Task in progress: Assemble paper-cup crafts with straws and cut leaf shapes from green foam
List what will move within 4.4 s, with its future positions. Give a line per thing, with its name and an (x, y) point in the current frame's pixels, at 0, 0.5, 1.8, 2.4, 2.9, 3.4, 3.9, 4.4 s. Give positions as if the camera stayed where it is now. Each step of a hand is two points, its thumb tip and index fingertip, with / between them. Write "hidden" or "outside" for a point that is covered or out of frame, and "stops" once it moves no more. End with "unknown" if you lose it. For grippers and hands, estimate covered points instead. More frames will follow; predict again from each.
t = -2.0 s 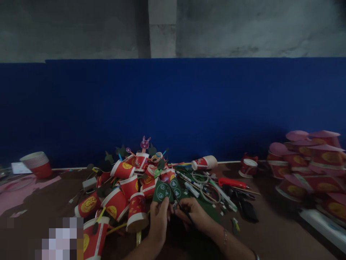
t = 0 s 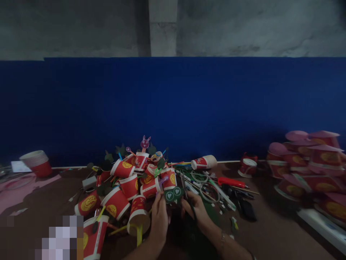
black-handled scissors: (187, 199) (182, 203) (179, 206) (183, 198) (186, 197) (180, 204) stops
green foam piece with drawn circles: (173, 195) (167, 187) (171, 191) (170, 196) (173, 196) (171, 193) stops
left hand: (165, 195)/(167, 195) (166, 192)/(168, 200) (168, 192)/(167, 201) (173, 195)/(173, 199) (178, 198)/(178, 201) (174, 196)/(173, 201) stops
right hand: (178, 200)/(181, 205) (175, 206)/(177, 210) (177, 214)/(181, 217) (176, 203)/(180, 205) (178, 200)/(181, 202) (174, 213)/(177, 213) stops

